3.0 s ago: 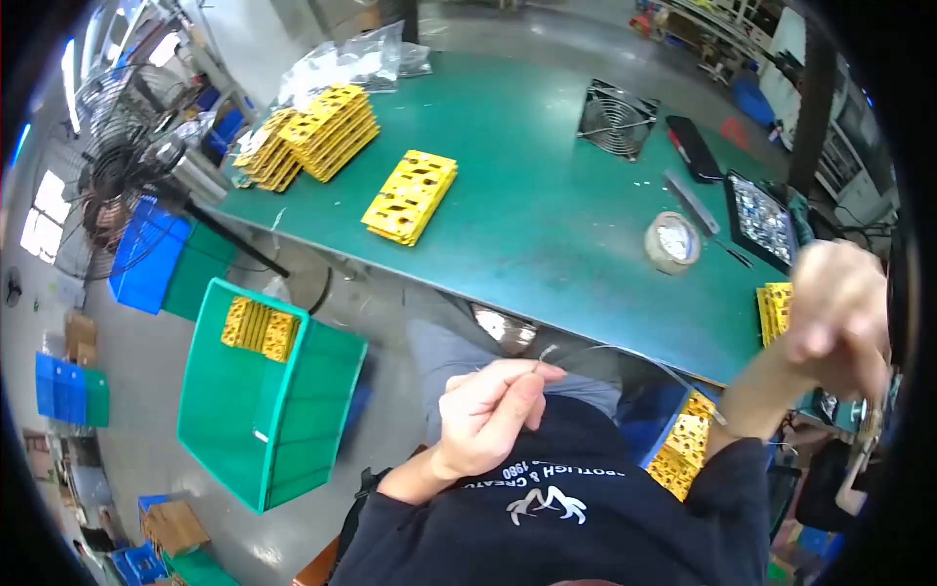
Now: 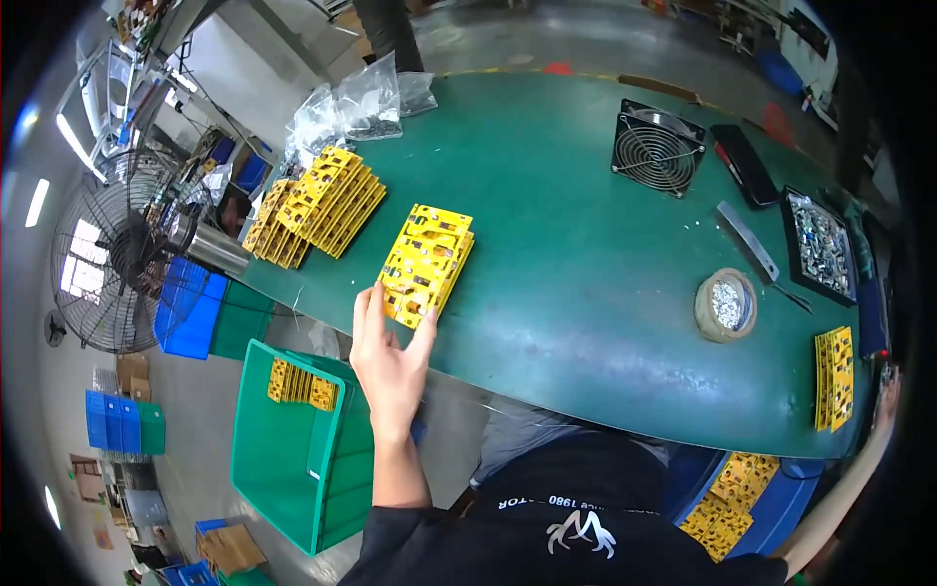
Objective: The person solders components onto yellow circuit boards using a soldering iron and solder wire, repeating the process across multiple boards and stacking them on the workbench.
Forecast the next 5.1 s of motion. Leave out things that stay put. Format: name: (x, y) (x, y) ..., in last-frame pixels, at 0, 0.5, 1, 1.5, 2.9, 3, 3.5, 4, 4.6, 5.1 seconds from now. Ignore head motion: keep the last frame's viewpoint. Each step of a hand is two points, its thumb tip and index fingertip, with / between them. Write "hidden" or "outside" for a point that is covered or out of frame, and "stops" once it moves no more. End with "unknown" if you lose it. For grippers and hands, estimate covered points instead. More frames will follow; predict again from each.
yellow circuit board: (423, 264) (575, 340) (589, 339) (593, 336) (593, 336) (593, 336) (593, 336) (593, 336) (593, 336) (609, 349)
blue and yellow soldering iron: hidden hidden hidden (685, 408) (796, 427) (738, 438) (652, 425) (692, 413) (698, 410) (650, 401)
solder wire: hidden hidden (546, 343) (577, 351) (585, 430) (572, 442) (452, 407) (447, 391) (432, 401) (454, 386)
left hand: (431, 316)/(381, 287) (569, 409)/(537, 349) (551, 363)/(544, 331) (568, 365)/(570, 355) (404, 435)/(402, 428) (442, 442)/(439, 424) (612, 456)/(629, 417) (578, 382)/(576, 380) (560, 329)/(557, 324) (585, 358)/(606, 341)

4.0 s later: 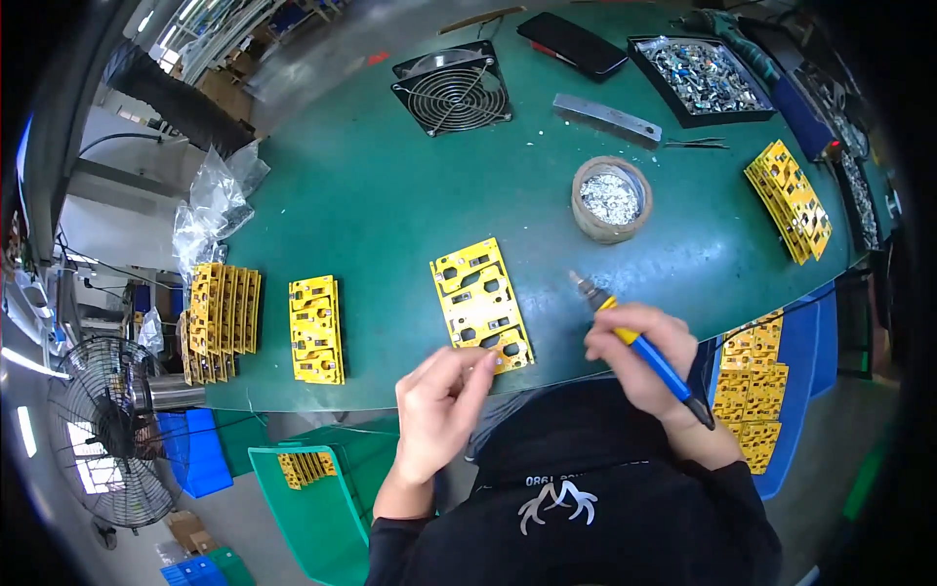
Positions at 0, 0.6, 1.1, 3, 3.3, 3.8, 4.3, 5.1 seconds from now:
yellow circuit board: (482, 306) (482, 306) (507, 312) stops
blue and yellow soldering iron: (627, 333) (634, 324) (573, 343) (599, 358) (597, 358) (587, 370) (600, 373) (589, 368)
solder wire: (366, 431) (369, 441) (375, 421) (496, 309) (497, 309) (486, 313) (502, 316) (497, 312)
left hand: (487, 361)/(485, 360) (452, 317)/(448, 313) (491, 331)/(501, 304) (505, 332)/(507, 315) (506, 334)/(507, 318) (496, 332)/(500, 309) (501, 335)/(501, 320) (506, 330)/(507, 318)
right hand: (590, 343)/(593, 317) (603, 319)/(605, 284) (545, 365)/(544, 315) (570, 354)/(570, 328) (568, 355)/(567, 327) (561, 361)/(559, 338) (574, 362)/(573, 337) (562, 362)/(560, 337)

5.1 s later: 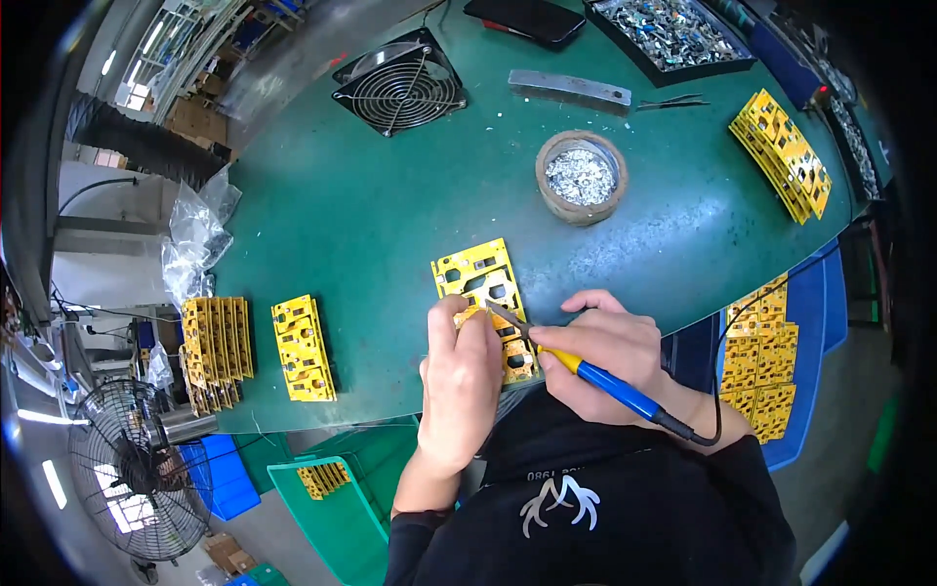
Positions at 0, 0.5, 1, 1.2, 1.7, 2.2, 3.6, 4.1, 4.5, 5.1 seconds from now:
yellow circuit board: (485, 309) (485, 309) (485, 304) (476, 281) (475, 277) (475, 280) (482, 303) (478, 302) (466, 276) (460, 275)
blue and yellow soldering iron: (575, 363) (564, 380) (622, 346) (650, 297) (619, 373) (582, 326) (576, 325) (561, 340) (630, 309) (602, 372)
solder wire: (476, 312) (462, 326) (461, 324) (446, 300) (495, 345) (447, 340) (499, 364) (503, 355) (437, 334) (489, 336)
left hand: (487, 329)/(486, 317) (478, 342)/(480, 310) (483, 331)/(478, 300) (475, 303)/(463, 278) (494, 360)/(488, 346) (458, 335)/(433, 307) (519, 342)/(491, 327) (513, 347)/(487, 326) (463, 322)/(436, 299) (490, 351)/(484, 339)
right hand: (547, 359)/(539, 335) (540, 369)/(534, 350) (593, 331)/(589, 303) (620, 284)/(624, 251) (586, 362)/(580, 341) (547, 340)/(539, 311) (555, 334)/(538, 309) (556, 341)/(528, 334) (601, 296)/(595, 268) (568, 368)/(563, 340)

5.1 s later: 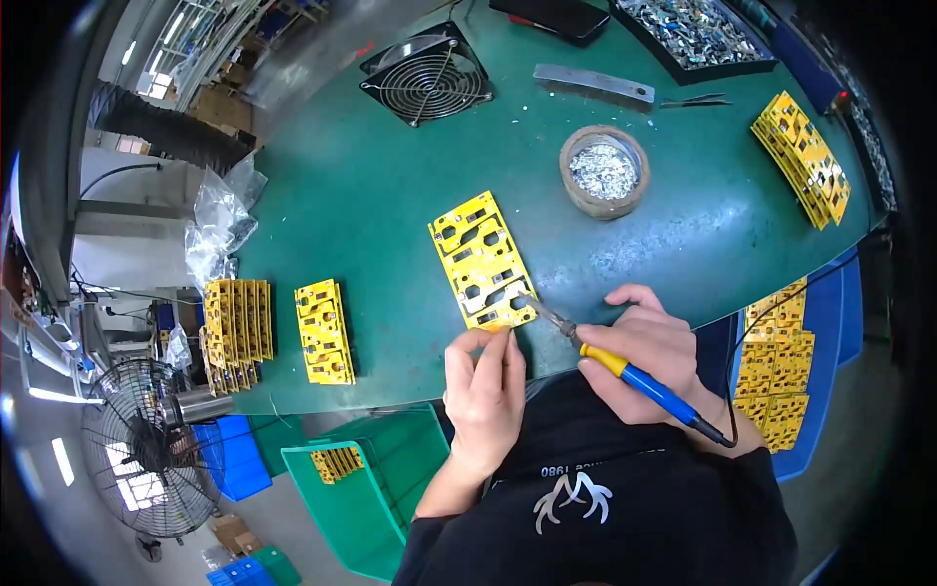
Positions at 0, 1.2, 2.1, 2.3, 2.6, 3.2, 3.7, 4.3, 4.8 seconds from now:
yellow circuit board: (482, 264) (482, 264) (485, 264) (499, 276) (513, 293) (498, 298) stops
blue and yellow soldering iron: (618, 366) (603, 365) (643, 350) (686, 300) (677, 300) (655, 320) (624, 342) (604, 339) (603, 332)
solder wire: (509, 325) (497, 322) (489, 330) (540, 323) (491, 267) (463, 330) (494, 304) (503, 296) (501, 296)
left hand: (509, 341)/(504, 328) (507, 343)/(501, 321) (492, 355)/(501, 316) (548, 355)/(544, 331) (486, 282)/(482, 267) (480, 333)/(459, 335) (488, 325)/(487, 313) (508, 313)/(503, 299) (512, 313)/(507, 299)
right hand: (585, 360)/(581, 332) (571, 362)/(565, 344) (609, 337)/(609, 310) (652, 286)/(659, 255) (646, 285)/(653, 252) (623, 308)/(626, 277) (589, 332)/(588, 303) (566, 338)/(563, 310) (565, 333)/(562, 307)

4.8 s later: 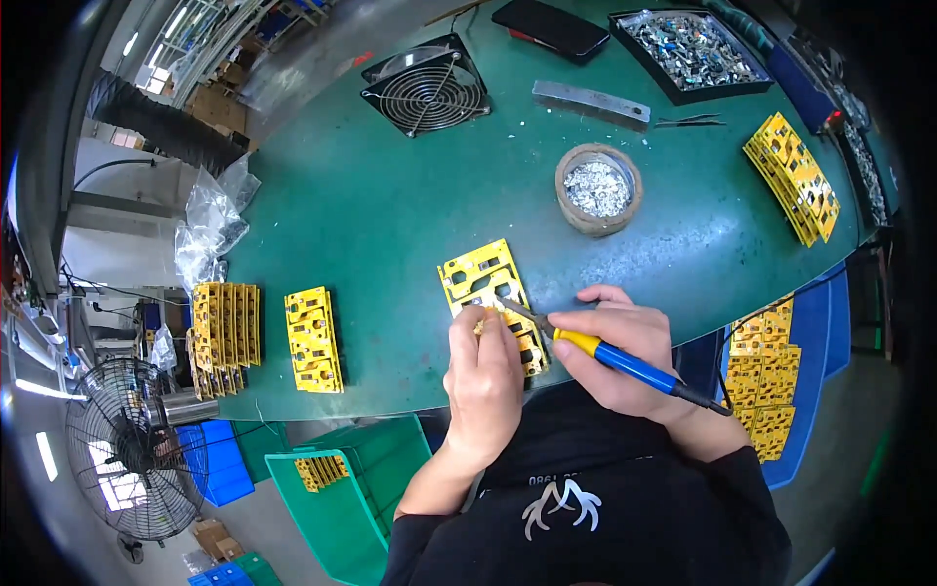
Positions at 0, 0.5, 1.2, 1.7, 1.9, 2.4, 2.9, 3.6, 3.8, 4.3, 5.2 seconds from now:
yellow circuit board: (493, 309) (493, 309) (493, 309) (474, 282) (475, 281) (475, 281) (475, 281) (475, 281) (475, 281) (485, 294) (540, 303)
blue and yellow soldering iron: (593, 346) (588, 344) (601, 353) (667, 299) (661, 314) (596, 388) (589, 386) (581, 400) (580, 401) (616, 368) (601, 309)
solder wire: (492, 309) (491, 310) (476, 324) (455, 296) (471, 327) (492, 341) (495, 341) (476, 346) (476, 345) (523, 343) hidden
left hand: (502, 326)/(498, 312) (503, 328)/(499, 311) (488, 348)/(485, 305) (469, 306)/(459, 285) (465, 342)/(461, 338) (494, 357)/(492, 346) (498, 359)/(493, 347) (477, 365)/(485, 336) (473, 368)/(486, 337) (517, 368)/(522, 339) (326, 364)/(290, 357)
right hand: (556, 347)/(553, 321) (551, 347)/(548, 321) (563, 349)/(560, 325) (641, 284)/(649, 253) (637, 296)/(642, 264) (563, 381)/(558, 366) (556, 380)/(553, 365) (555, 390)/(549, 375) (555, 392)/(550, 377) (580, 360)/(580, 333) (573, 361)/(577, 275)

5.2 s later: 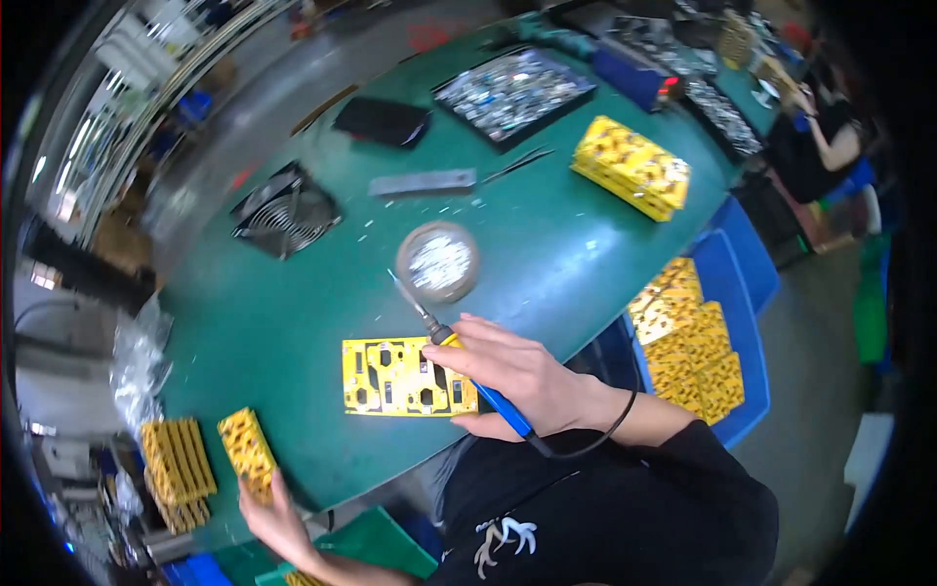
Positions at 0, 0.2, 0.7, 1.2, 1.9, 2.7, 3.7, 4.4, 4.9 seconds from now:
yellow circuit board: (410, 377) (516, 269) (647, 157) (639, 156) (643, 149) (626, 162) (614, 171) stops
yellow circuit board: (249, 453) (249, 453) (249, 453) (249, 453) (249, 453) (236, 457) (396, 390) stops
blue and yellow soldering iron: (468, 363) (605, 272) (700, 172) (692, 168) (693, 169) (696, 187) (503, 372) (490, 401) (487, 406)
solder wire: hidden hidden hidden hidden hidden hidden (383, 409) (400, 381) (400, 382)
stack of yellow circuit boards: (631, 168) (631, 168) (631, 168) (632, 168) (632, 168) (621, 174) (607, 180) stops
left hand: (273, 477)/(240, 478) (265, 473)/(238, 473) (267, 482)/(245, 478) (266, 472)/(240, 472) (266, 472)/(238, 473) (264, 476)/(233, 480) (377, 425)/(372, 413) (402, 398)/(397, 388) (407, 398)/(399, 388)
right hand: (466, 413)/(432, 344) (562, 335)/(577, 235) (673, 204)/(691, 138) (652, 205)/(678, 133) (651, 197)/(685, 134) (656, 205)/(679, 148) (476, 384)/(457, 357) (467, 406)/(450, 383) (466, 410)/(448, 392)

